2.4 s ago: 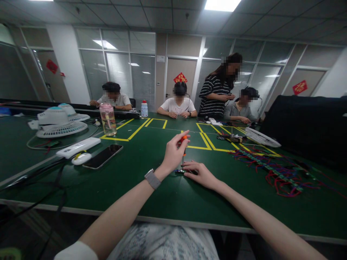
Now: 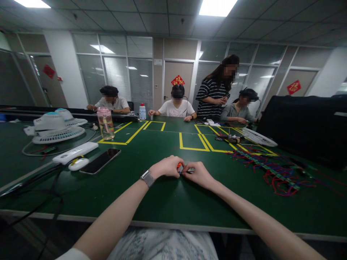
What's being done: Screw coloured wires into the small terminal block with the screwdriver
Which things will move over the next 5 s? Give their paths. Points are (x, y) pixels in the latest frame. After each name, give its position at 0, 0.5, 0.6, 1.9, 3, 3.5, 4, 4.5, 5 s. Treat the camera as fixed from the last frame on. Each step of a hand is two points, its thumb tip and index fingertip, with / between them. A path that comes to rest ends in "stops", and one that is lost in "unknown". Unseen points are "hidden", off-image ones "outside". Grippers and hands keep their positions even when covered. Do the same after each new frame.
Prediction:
orange-handled screwdriver: (177, 167) (177, 167) (177, 167) (178, 169) (173, 142) (179, 151) (182, 152) (183, 152) (187, 154)
left hand: (178, 177)/(185, 170) (178, 178)/(184, 172) (179, 178)/(184, 172) (180, 180)/(182, 173) (178, 139)/(183, 141) (181, 137)/(183, 139) (185, 141)/(187, 142) (187, 142)/(189, 143) (194, 149)/(198, 143)

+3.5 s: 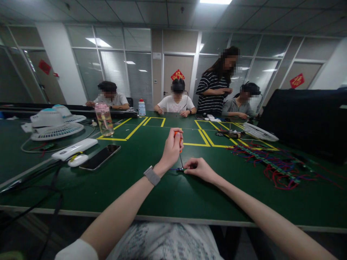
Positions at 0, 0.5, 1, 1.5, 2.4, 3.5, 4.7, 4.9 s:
orange-handled screwdriver: (179, 147) (182, 147) (183, 148) (188, 149) (188, 149) (187, 147) stops
left hand: (181, 133)/(183, 134) (185, 136)/(188, 137) (187, 137)/(190, 139) (195, 144)/(198, 138) (199, 146)/(199, 139) (195, 142)/(196, 135) (188, 139)/(190, 130) (188, 139)/(189, 129)

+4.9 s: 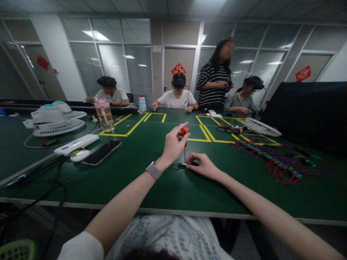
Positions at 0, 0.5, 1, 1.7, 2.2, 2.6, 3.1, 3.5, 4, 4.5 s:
orange-handled screwdriver: (185, 142) (183, 142) (181, 140) (178, 157) (180, 158) (174, 151) (150, 133) (146, 137) stops
left hand: (189, 134)/(189, 123) (189, 135)/(188, 125) (185, 131)/(184, 122) (180, 167)/(186, 160) (181, 168)/(185, 162) (181, 161)/(183, 152) (157, 123)/(160, 119) (149, 121)/(149, 117) stops
right hand: (187, 167)/(187, 164) (187, 166)/(185, 166) (187, 165)/(185, 166) (186, 165)/(184, 167) (188, 162)/(185, 165) (196, 157)/(195, 158) (197, 159)/(195, 159) (184, 158)/(183, 158) (183, 156)/(182, 157) (183, 163)/(181, 164)

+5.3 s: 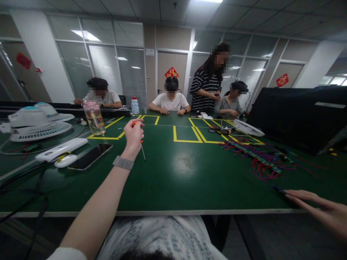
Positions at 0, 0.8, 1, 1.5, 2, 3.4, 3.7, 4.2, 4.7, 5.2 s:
small terminal block board with coloured wires: (281, 191) (278, 185) (277, 184) (276, 185) hidden (277, 186) stops
right hand: (294, 200)/(287, 194) (284, 189)/(285, 191) (281, 187)/(283, 190) (281, 189)/(281, 190) unknown

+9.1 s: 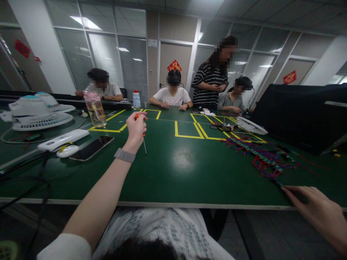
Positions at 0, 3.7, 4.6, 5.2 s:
small dark terminal block board: hidden (229, 140) (215, 136) (197, 135)
right hand: (286, 193)/(286, 190) (233, 140)/(229, 139) (216, 135)/(214, 136) (199, 134)/(200, 134)

